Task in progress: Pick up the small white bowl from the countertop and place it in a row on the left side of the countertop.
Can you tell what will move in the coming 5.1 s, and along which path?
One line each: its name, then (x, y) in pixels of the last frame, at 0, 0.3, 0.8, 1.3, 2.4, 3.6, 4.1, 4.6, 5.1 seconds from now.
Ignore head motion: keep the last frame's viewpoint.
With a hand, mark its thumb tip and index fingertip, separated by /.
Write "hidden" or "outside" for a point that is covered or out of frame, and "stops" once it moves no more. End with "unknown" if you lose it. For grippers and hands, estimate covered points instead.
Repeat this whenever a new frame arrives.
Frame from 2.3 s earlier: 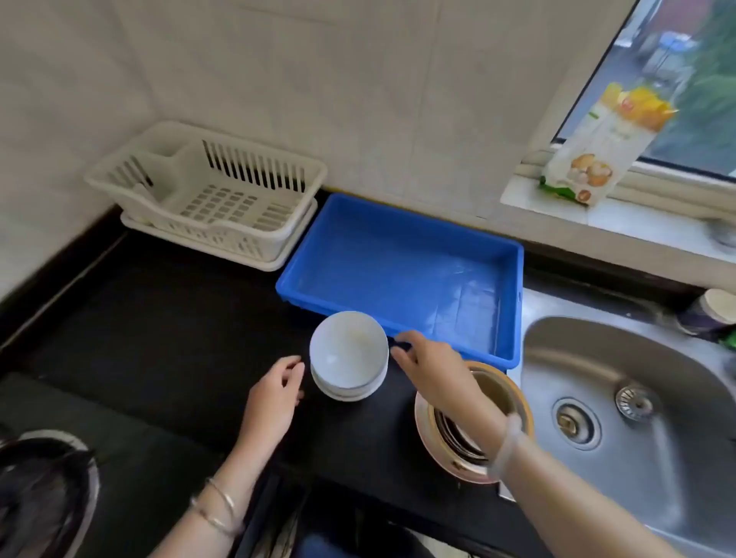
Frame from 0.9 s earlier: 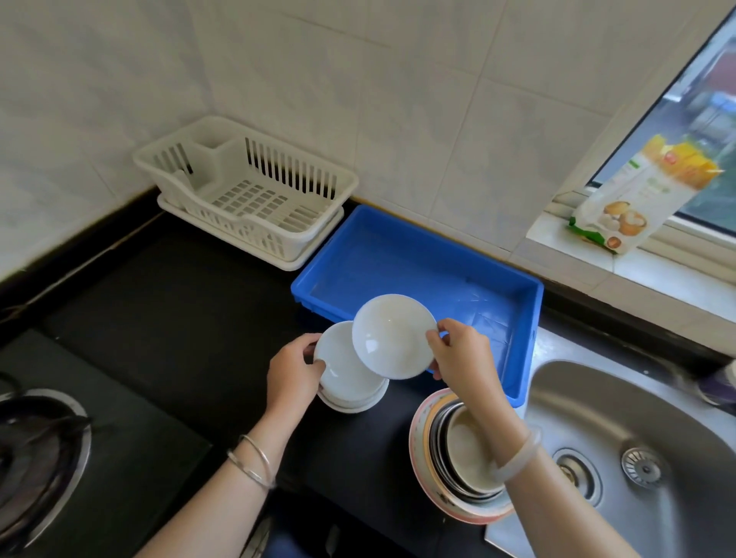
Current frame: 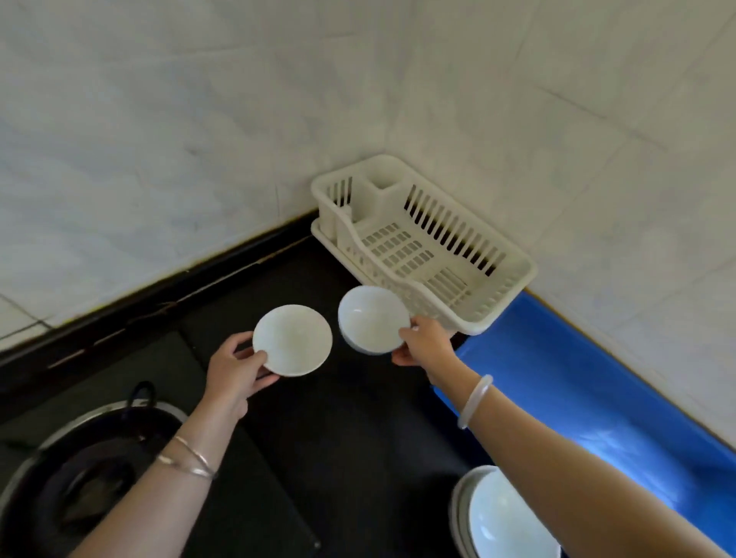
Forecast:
small white bowl: (374, 320) (340, 299) (324, 292) (317, 284) (290, 252) stops
small white bowl: (292, 339) (268, 317) (261, 312) (257, 306) (236, 280) stops
small white bowl: (507, 520) hidden hidden hidden hidden (510, 528) (531, 530) (580, 538) (544, 439)
small white bowl: hidden hidden hidden hidden hidden hidden hidden (502, 528) (435, 424)
left hand: (267, 353)/(258, 333) (246, 331)/(236, 316) (241, 329)/(226, 315) (246, 326)/(237, 324) (228, 299)/(217, 300) (475, 501)/(464, 476) (468, 493)/(463, 482) (473, 500)/(467, 477) (394, 416)/(395, 404)
right hand: (402, 330)/(398, 325) (363, 313)/(362, 308) (347, 302)/(346, 301) (337, 297)/(340, 291) (308, 263)/(312, 262) (532, 507)/(531, 487) (581, 522)/(573, 511) (626, 535)/(610, 512) (580, 436)/(573, 431)

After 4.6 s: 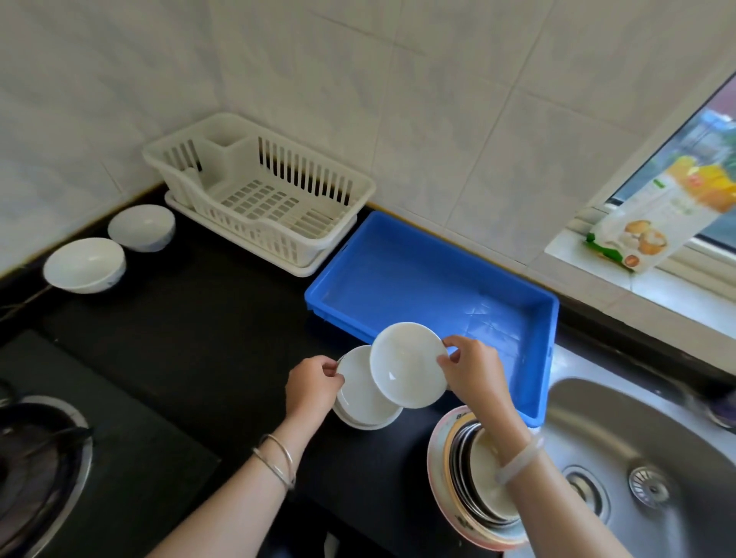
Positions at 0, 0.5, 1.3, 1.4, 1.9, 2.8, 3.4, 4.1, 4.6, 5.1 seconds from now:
small white bowl: (408, 365) (352, 295) (206, 265) (202, 266) (202, 268) (188, 252) stops
small white bowl: (366, 387) (288, 322) (137, 304) (134, 303) (136, 305) (133, 295) stops
small white bowl: hidden (373, 396) (373, 396) (373, 396) (373, 396) (373, 396) (373, 396) (373, 387) (375, 385) (387, 346)
white bowl with blue motif: hidden hidden hidden hidden hidden hidden hidden hidden (337, 396) (349, 382)
left hand: (338, 373)/(335, 360) (251, 327)/(248, 316) (109, 323)/(101, 318) (108, 324)/(98, 319) (113, 327)/(106, 328) (119, 316)/(110, 317) (147, 328)/(136, 329) (326, 393)/(317, 372) (334, 398)/(329, 383) (319, 387)/(315, 374)
right hand: (443, 353)/(436, 344) (389, 289)/(378, 284) (233, 270)/(236, 261) (231, 270)/(232, 262) (224, 276)/(231, 274) (207, 261)/(218, 262) (222, 259)/(225, 261) (396, 379)/(401, 368) (413, 372)/(413, 370) (421, 345)/(414, 337)

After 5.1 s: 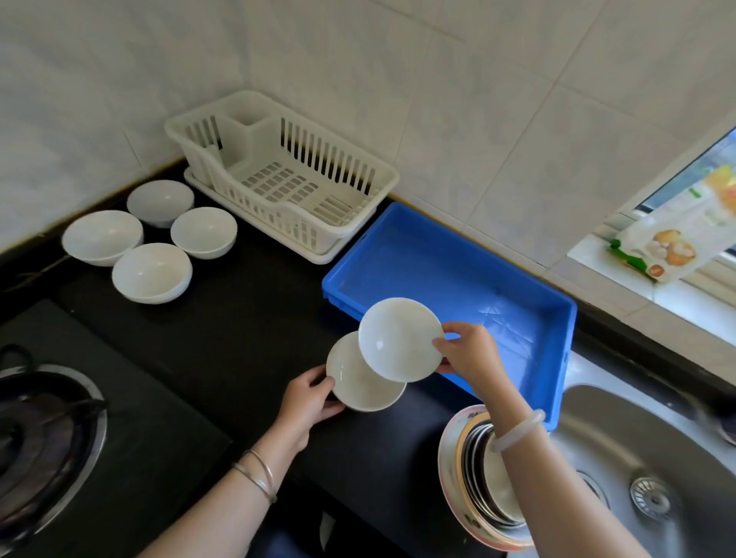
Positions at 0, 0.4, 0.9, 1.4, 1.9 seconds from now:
small white bowl: (401, 339) (336, 285) (282, 269) (276, 273) (267, 267)
white bowl with blue motif: (363, 373) (266, 330) (206, 315) (203, 312) (202, 310)
left hand: (333, 376)/(329, 363) (233, 344)/(226, 337) (175, 335)/(169, 331) (174, 335)/(169, 332) (178, 337)/(179, 335)
right hand: (439, 342)/(433, 333) (363, 290)/(363, 283) (298, 276)/(300, 268) (290, 278)/(294, 274) (284, 276)/(285, 272)

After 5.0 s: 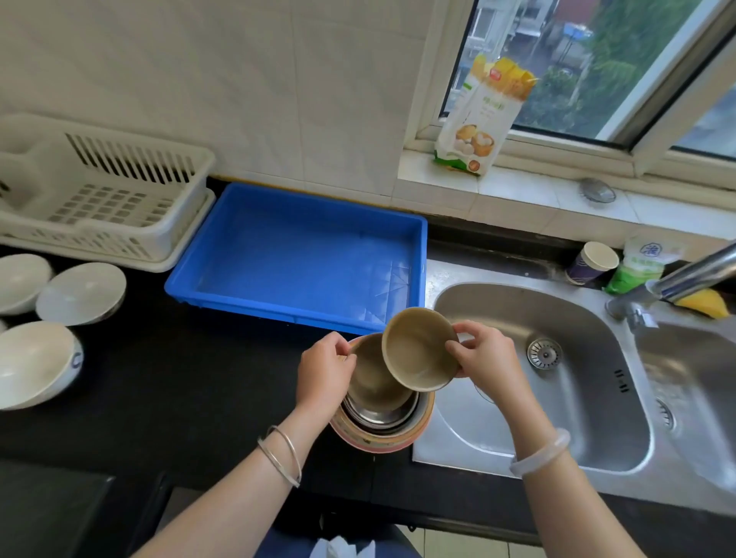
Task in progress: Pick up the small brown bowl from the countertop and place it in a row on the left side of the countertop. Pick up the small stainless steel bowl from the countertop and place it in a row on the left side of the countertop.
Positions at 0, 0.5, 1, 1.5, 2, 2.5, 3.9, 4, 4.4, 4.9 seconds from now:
small brown bowl: (421, 349) (311, 303) (156, 317) (140, 326) stops
small brown bowl: (375, 374) (262, 347) (127, 394) (113, 397) (114, 394) (97, 396) stops
small stainless steel bowl: (382, 412) (382, 412) (382, 412) (382, 412) (382, 412) (382, 412) (400, 372) (407, 372) (414, 373) (416, 366)
small stainless steel bowl: hidden hidden hidden hidden hidden hidden (371, 396) (371, 396) (370, 390) (367, 378)
left hand: (352, 351)/(351, 356) (222, 351)/(217, 349) (81, 413)/(76, 415) (65, 418)/(59, 419) (61, 416)/(56, 414) (59, 411)/(53, 399) (344, 369)/(345, 357) (349, 372)/(344, 354) (346, 368)/(348, 354) (343, 345)/(342, 361)
right hand: (450, 342)/(443, 334) (347, 299)/(338, 293) (195, 311)/(186, 310) (174, 322)/(175, 314) (168, 321)/(180, 313) (186, 310)/(186, 312) (436, 370)/(439, 373) (441, 371)/(445, 375) (447, 373)/(452, 377) (450, 369)/(445, 362)

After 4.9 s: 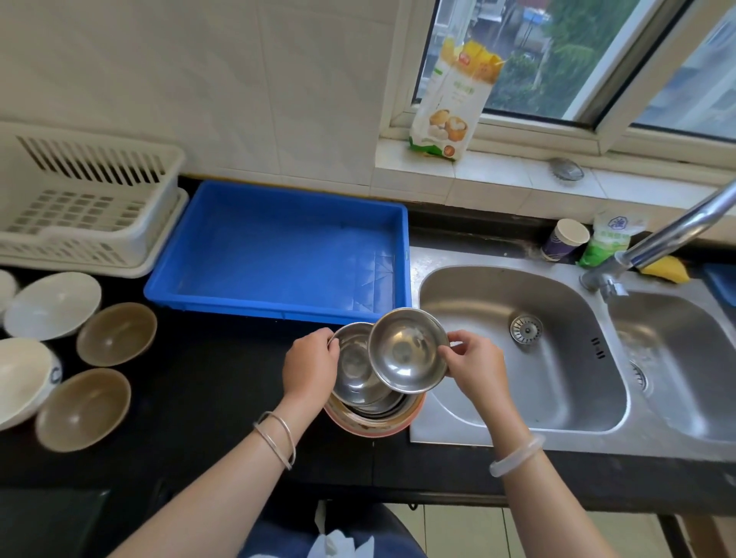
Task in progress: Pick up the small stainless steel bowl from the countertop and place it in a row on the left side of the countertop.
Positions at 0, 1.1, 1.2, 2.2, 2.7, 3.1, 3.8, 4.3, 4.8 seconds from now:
small stainless steel bowl: (408, 350) (194, 342) (188, 344) stops
small stainless steel bowl: (361, 366) (187, 424) (184, 424) (172, 422) (162, 426) stops
small stainless steel bowl: hidden (358, 363) (358, 363) (358, 363) (358, 363) (358, 363) (379, 374) (392, 368) (409, 357)
left hand: (335, 335)/(335, 352) (143, 436)/(140, 435) (140, 438)/(139, 440) (117, 447)/(119, 439) (126, 420)/(120, 410) (292, 359)/(285, 346) (339, 371)/(340, 361) (345, 369)/(335, 355) (342, 361)/(336, 348)
right hand: (441, 350)/(436, 344) (239, 334)/(231, 331) (231, 341)/(226, 336) (221, 337)/(229, 332) (236, 328)/(236, 329) (390, 345)/(393, 335) (413, 366)/(412, 350) (423, 359)/(424, 367) (441, 353)/(436, 361)

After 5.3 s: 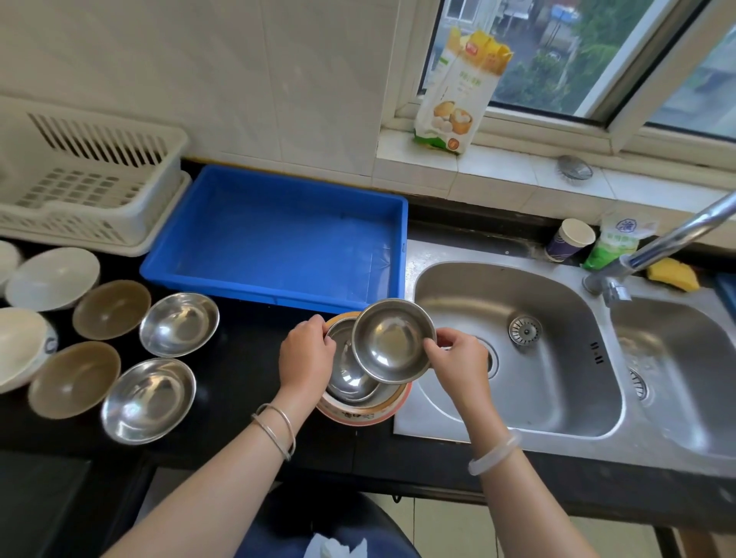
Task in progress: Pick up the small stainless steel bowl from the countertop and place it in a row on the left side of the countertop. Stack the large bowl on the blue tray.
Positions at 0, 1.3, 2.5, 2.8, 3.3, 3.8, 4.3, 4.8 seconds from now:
small stainless steel bowl: (393, 341) (254, 331) stops
stainless steel bowl: (352, 365) (226, 420) (223, 413) (221, 413) (215, 407) stops
large orange-rimmed bowl: (359, 370) (359, 370) (359, 370) (359, 370) (359, 370) (356, 363) (342, 367) (393, 348)
left hand: (327, 333)/(328, 336) (191, 420)/(192, 415) (195, 424)/(198, 423) (192, 424)/(196, 422) (243, 364)/(245, 356) (310, 359)/(315, 345) (295, 349)/(311, 336) (341, 330)/(354, 315)
right hand: (430, 343)/(425, 350) (293, 320)/(288, 324) (290, 321)/(283, 325) (285, 320)/(281, 326) (367, 325)/(365, 307) (404, 360)/(397, 360) (381, 375)/(376, 380) (445, 370)/(435, 371)

